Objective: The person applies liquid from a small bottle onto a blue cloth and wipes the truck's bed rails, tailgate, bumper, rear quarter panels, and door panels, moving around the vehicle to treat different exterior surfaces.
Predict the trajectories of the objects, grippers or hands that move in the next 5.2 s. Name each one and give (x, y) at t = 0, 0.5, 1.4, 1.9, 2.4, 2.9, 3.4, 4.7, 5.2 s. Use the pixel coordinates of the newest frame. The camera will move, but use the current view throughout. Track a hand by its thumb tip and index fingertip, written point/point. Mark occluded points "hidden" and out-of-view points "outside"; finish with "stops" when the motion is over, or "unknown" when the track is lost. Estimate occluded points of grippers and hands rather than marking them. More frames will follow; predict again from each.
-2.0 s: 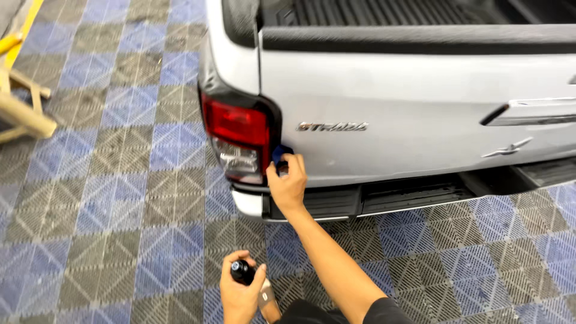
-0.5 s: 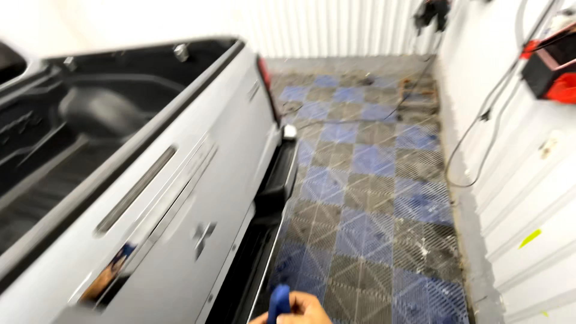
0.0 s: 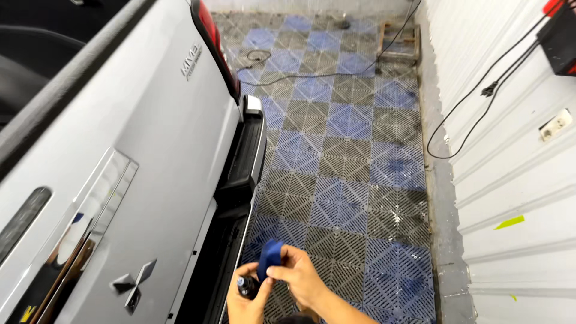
small black bottle: (248, 286) (258, 203) (295, 132) (279, 152) (274, 161) (273, 141) (269, 124) (267, 150) (275, 137)
blue applicator cloth: (269, 258) (288, 186) (312, 134) (279, 129) (244, 137) (247, 139) (244, 124) (244, 155) (236, 149)
left hand: (270, 281)/(257, 268) (270, 205)/(256, 193) (298, 140)/(290, 126) (288, 150)/(275, 150) (282, 156)/(269, 161) (281, 137)/(268, 142) (277, 124)/(263, 124) (274, 151)/(261, 149) (282, 137)/(270, 136)
right hand: (271, 271)/(271, 261) (294, 189)/(286, 181) (319, 134)/(310, 133) (283, 136)/(282, 131) (255, 138)/(250, 135) (256, 139)/(250, 135) (249, 124)/(244, 124) (247, 155)/(242, 157) (240, 149)/(234, 151)

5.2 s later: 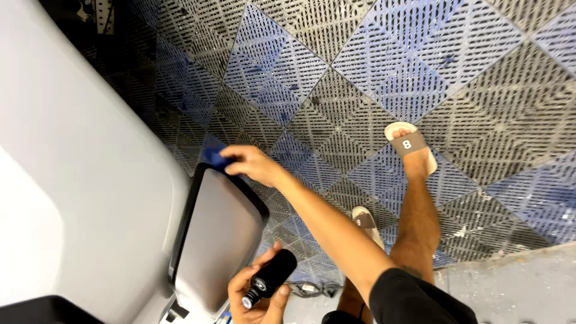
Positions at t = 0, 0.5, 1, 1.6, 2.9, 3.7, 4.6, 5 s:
small black bottle: (272, 275) (288, 290) (283, 287) (287, 271) (283, 242) (282, 254) (266, 258) (261, 251)
blue applicator cloth: (217, 155) (228, 174) (200, 153) (216, 153) (257, 189) (255, 202) (235, 230) (248, 201)
left hand: (286, 286)/(260, 269) (303, 304)/(277, 284) (289, 306)/(268, 285) (289, 278)/(268, 269) (290, 237)/(271, 236) (292, 253)/(271, 252) (274, 255)/(256, 256) (269, 251)/(254, 250)
right hand: (222, 170)/(211, 159) (232, 193)/(229, 179) (205, 167)/(198, 157) (226, 167)/(215, 157) (269, 184)/(267, 190) (263, 200)/(258, 207) (252, 227)/(249, 232) (260, 198)/(253, 209)

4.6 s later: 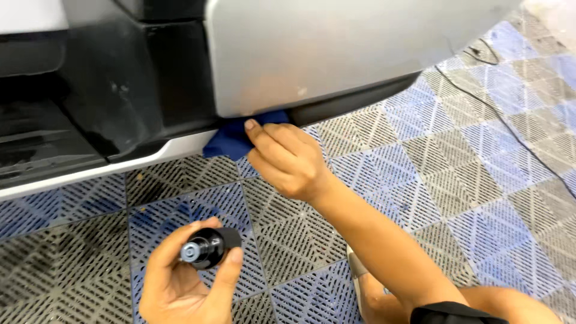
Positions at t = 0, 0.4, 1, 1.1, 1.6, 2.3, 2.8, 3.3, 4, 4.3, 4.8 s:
small black bottle: (210, 248) (200, 232) (172, 239) (166, 241) (164, 251) (157, 258) (168, 260) (166, 253) (207, 239) (202, 244) (237, 235)
blue applicator cloth: (238, 136) (343, 104) (159, 107) outside outside (139, 152) (159, 136) (148, 88) (256, 3) outside outside
left hand: (240, 249)/(201, 223) (226, 240)/(192, 215) (201, 243)/(162, 220) (199, 244)/(158, 221) (196, 256)/(153, 233) (190, 261)/(146, 240) (201, 264)/(158, 241) (199, 257)/(159, 234) (226, 238)/(196, 218) (221, 240)/(197, 222) (253, 229)/(226, 205)
right hand: (268, 158)/(274, 150) (355, 115)/(354, 108) (191, 102)/(178, 97) (205, 64)/(194, 48) (210, 38)/(244, 39) (193, 161)/(179, 151) (193, 148)/(185, 137) (185, 92)/(178, 86) (328, 26)/(313, 9) outside (473, 10)/outside

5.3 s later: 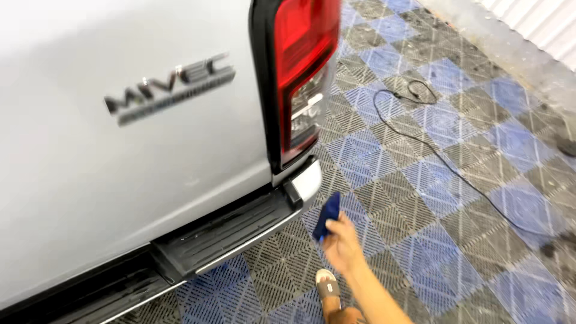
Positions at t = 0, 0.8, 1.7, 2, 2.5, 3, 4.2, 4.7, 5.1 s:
small black bottle: (240, 301) (273, 306) (212, 298) (199, 295) (173, 286) (130, 294) (174, 241) (156, 234) (149, 244)
blue applicator cloth: (327, 217) (302, 263) outside (291, 5) outside (305, 36) (270, 135) (285, 159) (274, 141)
left hand: (264, 313)/(248, 298) (309, 296)/(290, 285) (244, 281)/(222, 271) (230, 283)/(211, 271) (208, 284)/(192, 263) (172, 298)/(158, 270) (211, 247)/(199, 223) (190, 249)/(182, 224) (179, 263)/(175, 236)
right hand: (325, 223)/(329, 219) (311, 294)/(310, 275) (296, 21)/outside (290, 36)/(294, 17) (305, 10)/(318, 7) (303, 67)/(310, 59) (268, 140)/(271, 131) (279, 159)/(285, 155) (271, 156)/(275, 149)

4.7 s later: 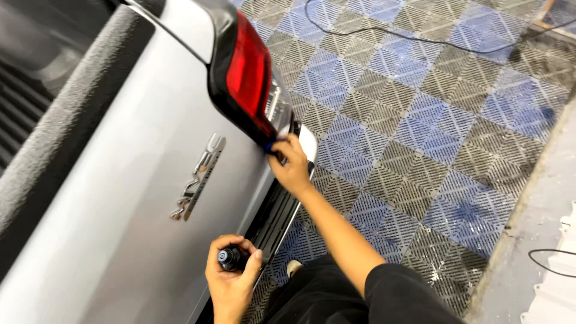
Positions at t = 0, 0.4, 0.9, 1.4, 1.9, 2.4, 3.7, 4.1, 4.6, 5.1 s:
small black bottle: (233, 258) (232, 266) (234, 258) (239, 244) (252, 236) (248, 241) (250, 232) (250, 224) (248, 232) (248, 243)
blue applicator cloth: (274, 148) (257, 140) (270, 136) (273, 50) (243, 25) (214, 62) (232, 101) (266, 71) (290, 112) (290, 157)
left hand: (259, 251)/(243, 242) (258, 262)/(243, 250) (258, 254)/(245, 245) (264, 234)/(248, 229) (275, 224)/(260, 219) (270, 227)/(254, 224) (269, 226)/(252, 218) (267, 225)/(250, 210) (264, 236)/(246, 216) (263, 248)/(247, 227)
right hand: (269, 151)/(272, 146) (262, 152)/(262, 147) (263, 146)/(269, 143) (264, 76)/(268, 68) (247, 47)/(246, 33) (204, 73)/(205, 54) (243, 130)/(249, 119) (265, 94)/(268, 85) (284, 120)/(289, 114) (279, 161)/(286, 155)

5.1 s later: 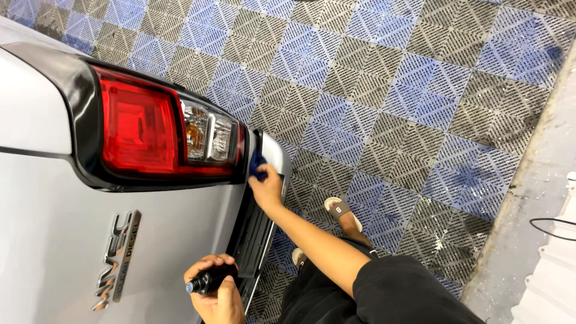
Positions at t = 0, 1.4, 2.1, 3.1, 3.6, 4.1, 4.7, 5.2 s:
small black bottle: (212, 279) (221, 282) (217, 283) (230, 272) (219, 317) outside outside outside
blue applicator cloth: (257, 166) (245, 175) (244, 167) (247, 140) (174, 205) outside outside outside
left hand: (231, 280)/(209, 263) (238, 285)/(218, 267) (235, 283)/(213, 268) (250, 272)/(226, 258) (238, 298)/(217, 299) outside outside outside
right hand: (247, 173)/(253, 165) (236, 181)/(243, 178) (235, 179)/(241, 172) (233, 149)/(240, 141) (175, 220)/(177, 206) outside outside outside

